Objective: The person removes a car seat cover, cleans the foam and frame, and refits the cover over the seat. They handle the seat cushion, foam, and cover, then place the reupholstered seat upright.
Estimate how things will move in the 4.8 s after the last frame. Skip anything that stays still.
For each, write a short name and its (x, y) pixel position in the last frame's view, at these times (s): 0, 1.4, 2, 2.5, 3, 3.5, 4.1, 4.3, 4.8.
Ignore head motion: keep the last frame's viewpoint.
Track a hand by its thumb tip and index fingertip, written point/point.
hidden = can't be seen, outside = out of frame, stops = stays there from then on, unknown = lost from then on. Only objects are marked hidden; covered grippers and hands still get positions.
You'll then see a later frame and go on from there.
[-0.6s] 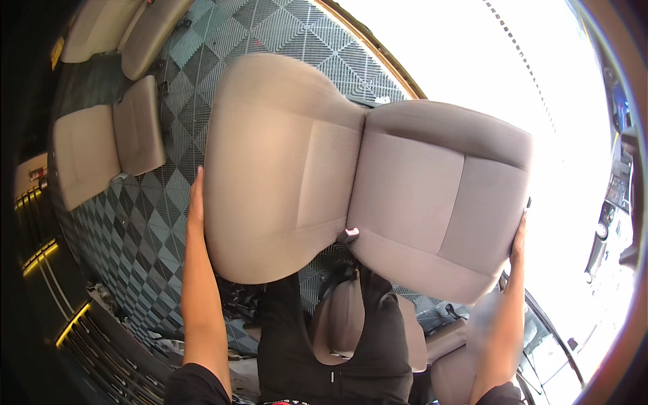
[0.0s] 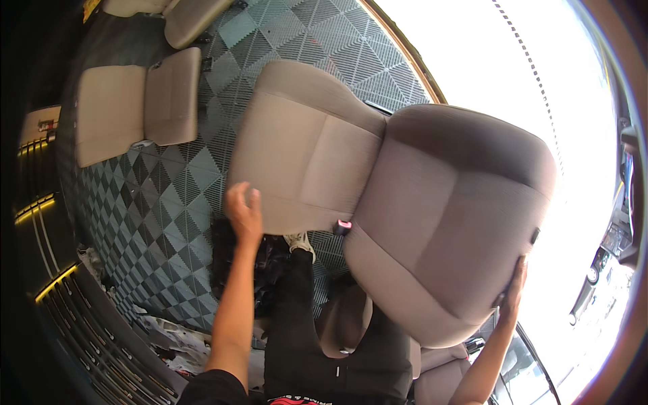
beige fabric car seat: (385, 197) (381, 244) (381, 222) stops
folded white paper sheet: hidden hidden hidden hidden (351, 215) (394, 227) (427, 258) stops
white paper napkin: hidden hidden hidden hidden hidden hidden hidden (333, 217) (399, 250)
left hand: (255, 189)/(247, 183) (421, 238)/(407, 182) (356, 250)/(339, 221) (364, 241)/(344, 230) (346, 239)/(328, 231) (398, 263)/(395, 239) (341, 231)/(318, 225) (338, 223)/(322, 217) (407, 253)/(402, 253)
right hand: (524, 258)/(519, 250) (427, 352)/(422, 349) (467, 327)/(463, 323) (394, 208)/(386, 198) (395, 215)/(384, 206) (411, 262)/(398, 228) (440, 256)/(431, 255) (437, 258)/(428, 260) (437, 251)/(423, 250)

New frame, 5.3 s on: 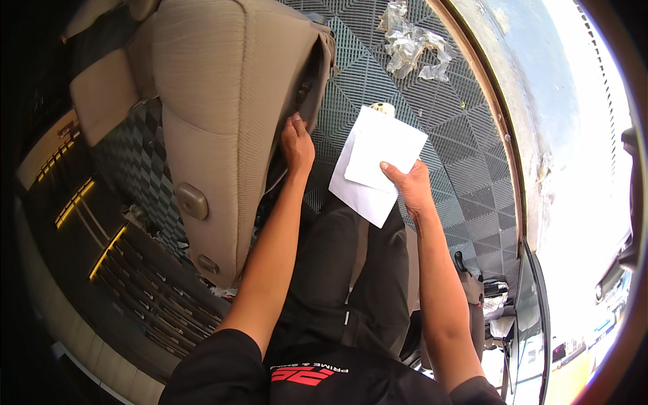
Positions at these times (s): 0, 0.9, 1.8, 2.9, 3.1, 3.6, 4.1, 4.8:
folded white paper sheet: (375, 168) (386, 173) (395, 168) (380, 156) (408, 166) (535, 232) hidden hidden
white paper napkin: (385, 152) (395, 161) (393, 165) (398, 171) (428, 181) (524, 247) hidden hidden
small bronze-colored figurine: (302, 95) (300, 108) (387, 164) (411, 160) (435, 178) (546, 249) hidden hidden
left hand: (298, 117)/(298, 115) (306, 122)/(295, 124) (307, 113)/(292, 94) (343, 114)/(378, 115) (371, 107)/(416, 129) (547, 191)/(532, 161) unknown
right hand: (384, 165)/(384, 158) (394, 173)/(394, 166) (412, 165)/(407, 150) (424, 197)/(421, 149) (446, 228)/(447, 159) (530, 295)/(544, 221) unknown

